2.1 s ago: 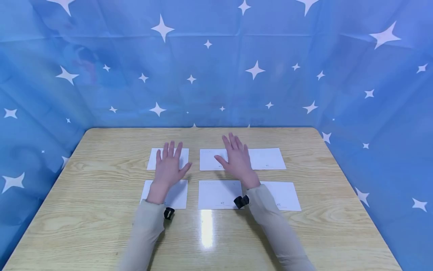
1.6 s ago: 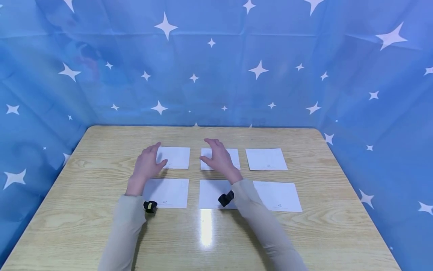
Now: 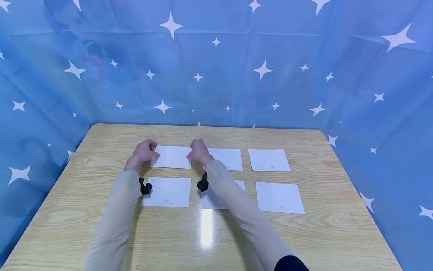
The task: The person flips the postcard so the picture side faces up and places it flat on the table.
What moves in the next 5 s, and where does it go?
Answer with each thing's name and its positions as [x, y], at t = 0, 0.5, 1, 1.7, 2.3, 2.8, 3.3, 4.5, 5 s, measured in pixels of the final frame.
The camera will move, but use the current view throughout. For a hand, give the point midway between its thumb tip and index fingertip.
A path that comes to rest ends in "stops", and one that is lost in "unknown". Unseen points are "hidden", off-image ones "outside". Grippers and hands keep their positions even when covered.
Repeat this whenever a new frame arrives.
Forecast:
red postcard with large characters and white back: [172, 157] [172, 157] [172, 156] [174, 151] [175, 147] [176, 147] [175, 150] [175, 156] [175, 157]
right hand: [194, 153] [194, 151] [197, 152] [199, 147] [196, 143] [198, 148] [198, 151] [196, 156] [196, 157]

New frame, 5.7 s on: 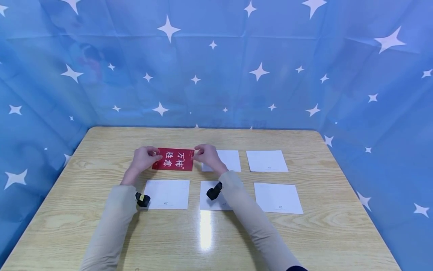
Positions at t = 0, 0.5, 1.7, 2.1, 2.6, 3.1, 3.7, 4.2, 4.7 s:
left hand: [165, 154] [179, 149] [212, 151] [214, 154] [214, 155] [215, 155] [215, 155] [210, 154] [208, 152]
right hand: [199, 153] [209, 149] [234, 151] [236, 153] [236, 155] [236, 156] [239, 155] [243, 156] [247, 155]

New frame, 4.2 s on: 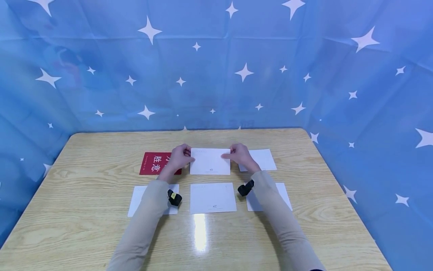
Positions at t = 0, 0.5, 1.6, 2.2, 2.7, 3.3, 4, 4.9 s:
dark red postcard with small text and white back: [210, 161] [210, 159] [210, 155] [211, 151] [211, 152] [211, 156] [212, 159] [212, 162]

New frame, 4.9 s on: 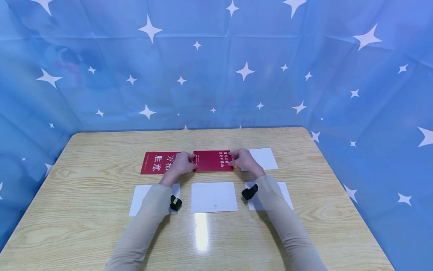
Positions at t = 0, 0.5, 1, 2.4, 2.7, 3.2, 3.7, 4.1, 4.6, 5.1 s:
blue postcard with white back: [258, 159] [258, 159] [258, 159] [258, 159] [258, 159] [259, 160] [259, 160] [259, 159] [262, 154] [263, 151]
left hand: [202, 160] [204, 165] [204, 165] [247, 153] [248, 154] [248, 155] [248, 156] [248, 154] [250, 149] [250, 149]
right hand: [234, 158] [233, 160] [233, 160] [271, 153] [275, 153] [276, 154] [277, 159] [282, 157] [286, 153] [287, 151]

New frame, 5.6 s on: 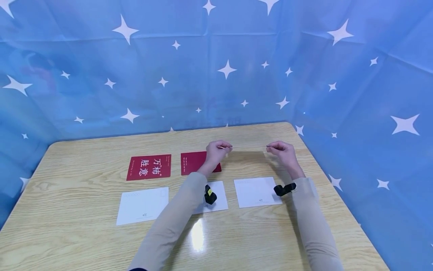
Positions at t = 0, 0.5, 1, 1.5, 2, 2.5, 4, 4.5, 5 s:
blue postcard with white back: [249, 146] [251, 147] [249, 149] [248, 154] [248, 155] stops
left hand: [237, 147] [238, 149] [238, 151] [238, 154] [238, 156] [238, 158] [236, 156] [222, 152] [209, 155]
right hand: [273, 147] [276, 148] [272, 149] [270, 153] [269, 154] [270, 155] [266, 153] [256, 151] [243, 153]

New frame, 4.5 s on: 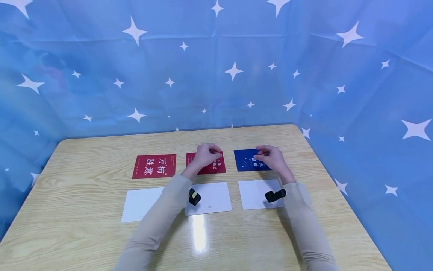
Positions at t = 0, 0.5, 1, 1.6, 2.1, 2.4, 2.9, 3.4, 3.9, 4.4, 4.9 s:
left hand: [226, 153] [214, 156] [198, 160] [177, 169] [160, 177] [151, 181] [139, 188] [138, 194] [138, 197] [139, 198] [133, 199]
right hand: [261, 152] [247, 154] [233, 156] [209, 165] [192, 175] [184, 181] [174, 188] [172, 193] [173, 195] [172, 196] [172, 191]

